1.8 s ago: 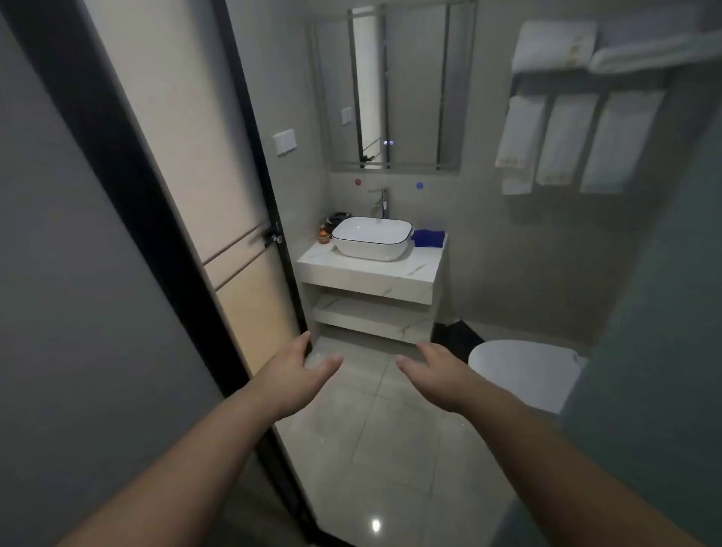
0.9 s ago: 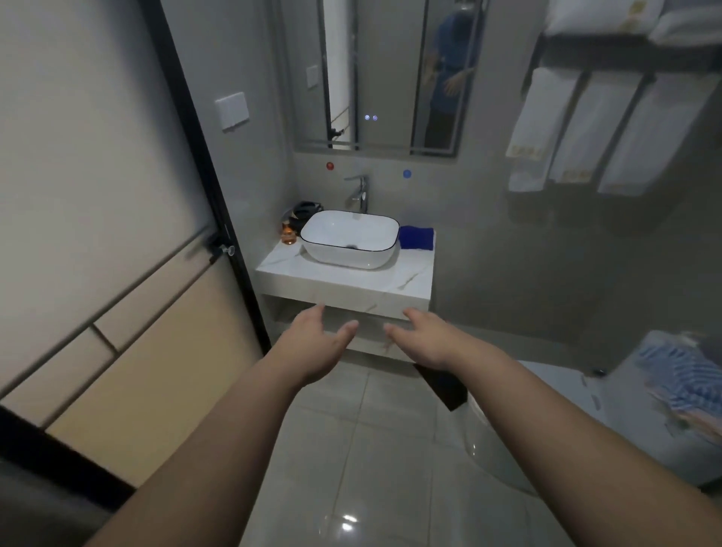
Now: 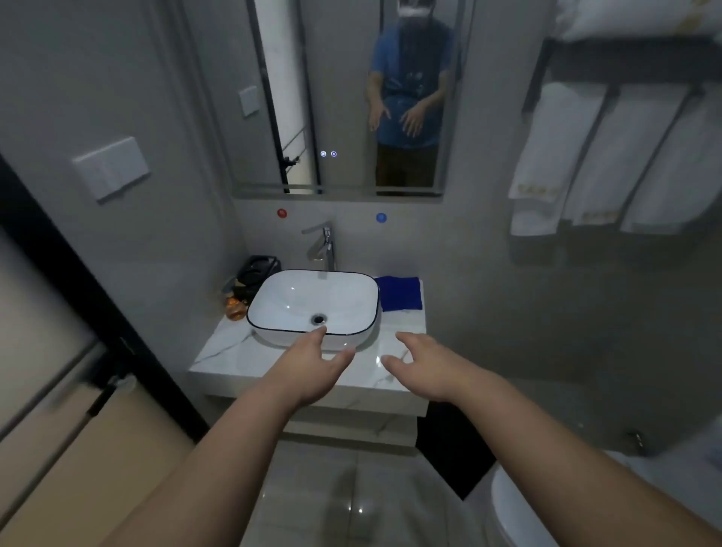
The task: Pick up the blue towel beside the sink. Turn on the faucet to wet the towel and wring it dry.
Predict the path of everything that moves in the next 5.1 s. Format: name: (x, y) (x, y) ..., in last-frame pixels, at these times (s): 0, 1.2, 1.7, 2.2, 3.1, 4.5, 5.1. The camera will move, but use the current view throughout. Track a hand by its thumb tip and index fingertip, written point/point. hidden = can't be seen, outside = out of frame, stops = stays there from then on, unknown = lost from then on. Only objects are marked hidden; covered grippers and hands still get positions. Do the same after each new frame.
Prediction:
blue towel: (400, 293) (400, 293) (400, 293) (399, 290) (331, 258) (325, 309) (333, 303)
left hand: (351, 344)/(324, 321) (316, 246)/(311, 236) (331, 241)/(330, 225) (338, 257)/(341, 239) (323, 260)/(323, 265) (324, 302)/(314, 290) (316, 290)/(312, 289)
right hand: (382, 351)/(396, 326) (331, 255)/(344, 252) (390, 271)/(388, 272) (388, 290)/(393, 295) (338, 216)/(342, 219) (361, 297)/(383, 292) (361, 299)/(381, 293)

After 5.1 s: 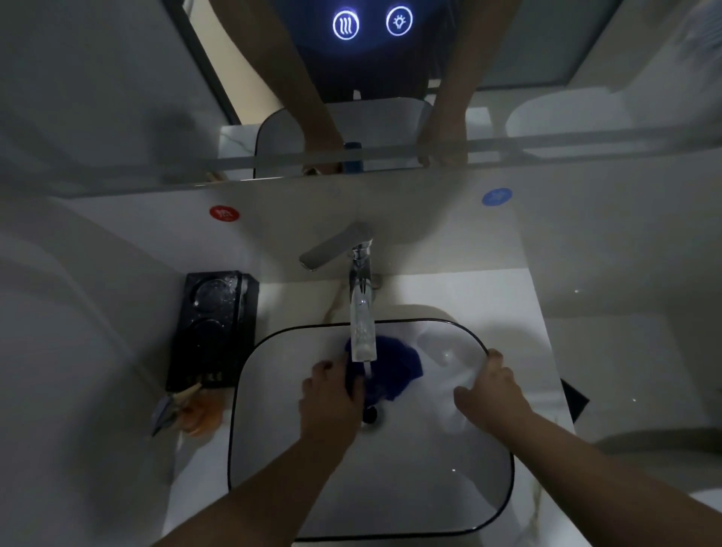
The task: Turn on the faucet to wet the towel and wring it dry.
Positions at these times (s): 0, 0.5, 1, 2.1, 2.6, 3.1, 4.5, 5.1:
blue towel: (386, 368) (369, 374) (382, 417) (344, 386) (363, 392) (363, 403) (413, 412) (429, 408)
left hand: (357, 377)/(342, 359) (358, 387)/(339, 377) (354, 361)/(360, 375) (348, 415)/(332, 385) (342, 375)/(353, 383) (300, 290)/(323, 305) (406, 431)/(411, 391) (422, 369)/(458, 382)
right hand: (459, 392)/(489, 356) (462, 393)/(493, 357) (461, 393)/(491, 361) (358, 374)/(359, 375) (364, 358)/(354, 362) (365, 369)/(358, 379) (425, 362)/(414, 350) (450, 435)/(437, 376)

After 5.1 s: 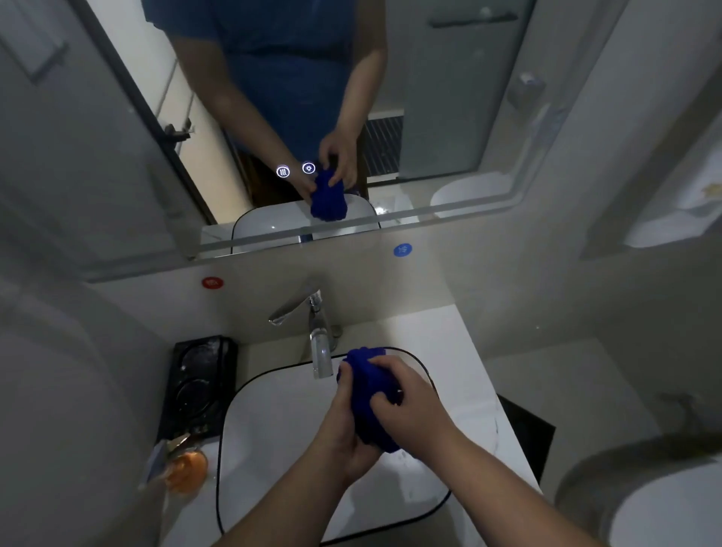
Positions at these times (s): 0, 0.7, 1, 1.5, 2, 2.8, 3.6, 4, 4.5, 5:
blue towel: (368, 392) (358, 395) (345, 408) (335, 424) (339, 441) (347, 416) (356, 419) (356, 410) (358, 392) (368, 407)
left hand: (354, 358)/(388, 374) (358, 384)/(387, 392) (344, 385)/(380, 404) (357, 432)/(358, 430) (363, 442)/(365, 452) (370, 416)/(374, 410) (368, 420)/(363, 429) (380, 423)/(365, 425) (379, 385)/(399, 388) (390, 393)/(377, 380)
right hand: (377, 397)/(366, 363) (375, 412)/(364, 398) (367, 429)/(352, 396) (368, 437)/(345, 372) (361, 424)/(320, 393) (344, 350)/(335, 366) (339, 381)/(348, 394) (330, 368)/(338, 384) (336, 341)/(316, 337) (340, 349)/(334, 359)

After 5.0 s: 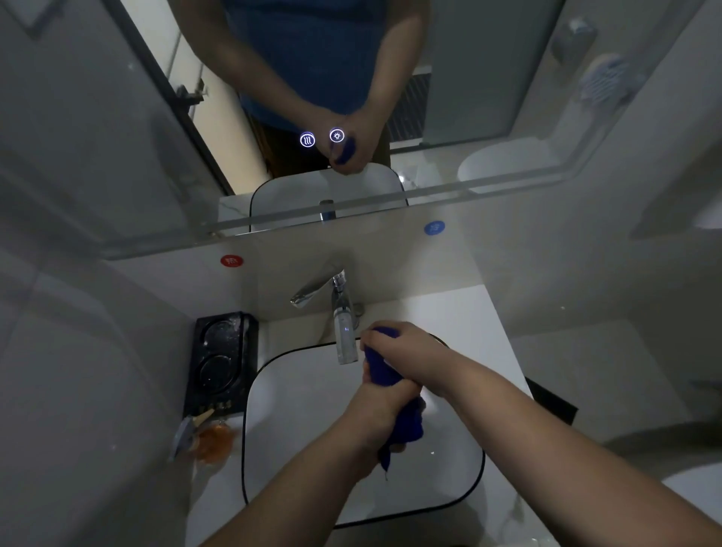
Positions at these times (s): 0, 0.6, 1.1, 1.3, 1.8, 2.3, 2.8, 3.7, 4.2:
blue towel: (397, 400) (388, 393) (394, 410) (390, 402) (384, 373) (405, 406) (385, 438) (403, 407) (389, 391)
left hand: (423, 389)/(407, 371) (422, 396)/(411, 403) (428, 410)/(439, 403) (422, 402)/(422, 392) (417, 394)/(387, 373) (430, 405)/(455, 424) (416, 435)/(422, 434) (421, 440)/(394, 404) (415, 424)/(387, 391)
right hand: (367, 338)/(362, 348) (369, 336)/(364, 348) (356, 355)/(333, 347) (355, 338)/(330, 339) (385, 342)/(365, 321) (399, 318)/(347, 317) (359, 364)/(331, 357) (403, 381)/(394, 372) (371, 401)/(372, 395)

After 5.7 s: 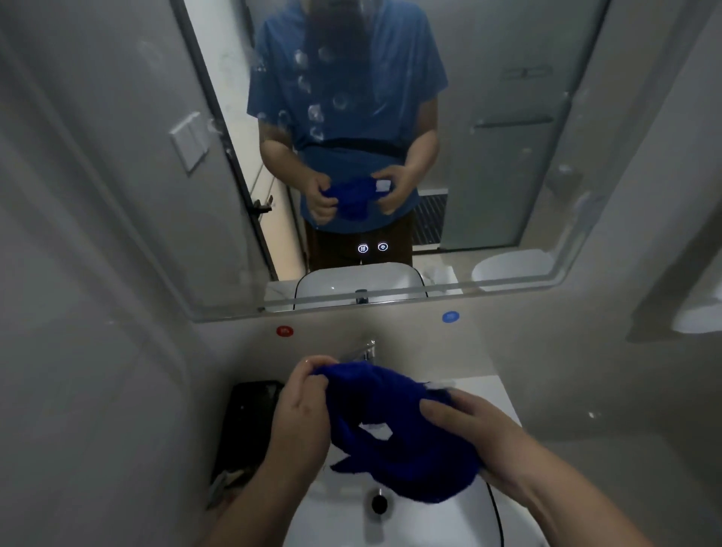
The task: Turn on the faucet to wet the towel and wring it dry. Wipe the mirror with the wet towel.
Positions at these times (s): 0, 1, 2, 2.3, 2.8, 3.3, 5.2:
blue towel: (397, 429) (399, 418) (427, 392) (440, 349) (492, 332) (660, 81) hidden
left hand: (320, 381)/(340, 375) (427, 342)/(428, 373) (370, 355)/(379, 363) (438, 270)/(449, 258) (501, 237)/(522, 228) (470, 85)/(447, 112) unknown
right hand: (416, 400)/(400, 396) (449, 327)/(470, 321) (473, 319)/(477, 341) (492, 362)/(495, 346) (460, 363)/(471, 336) outside/(681, 24) unknown

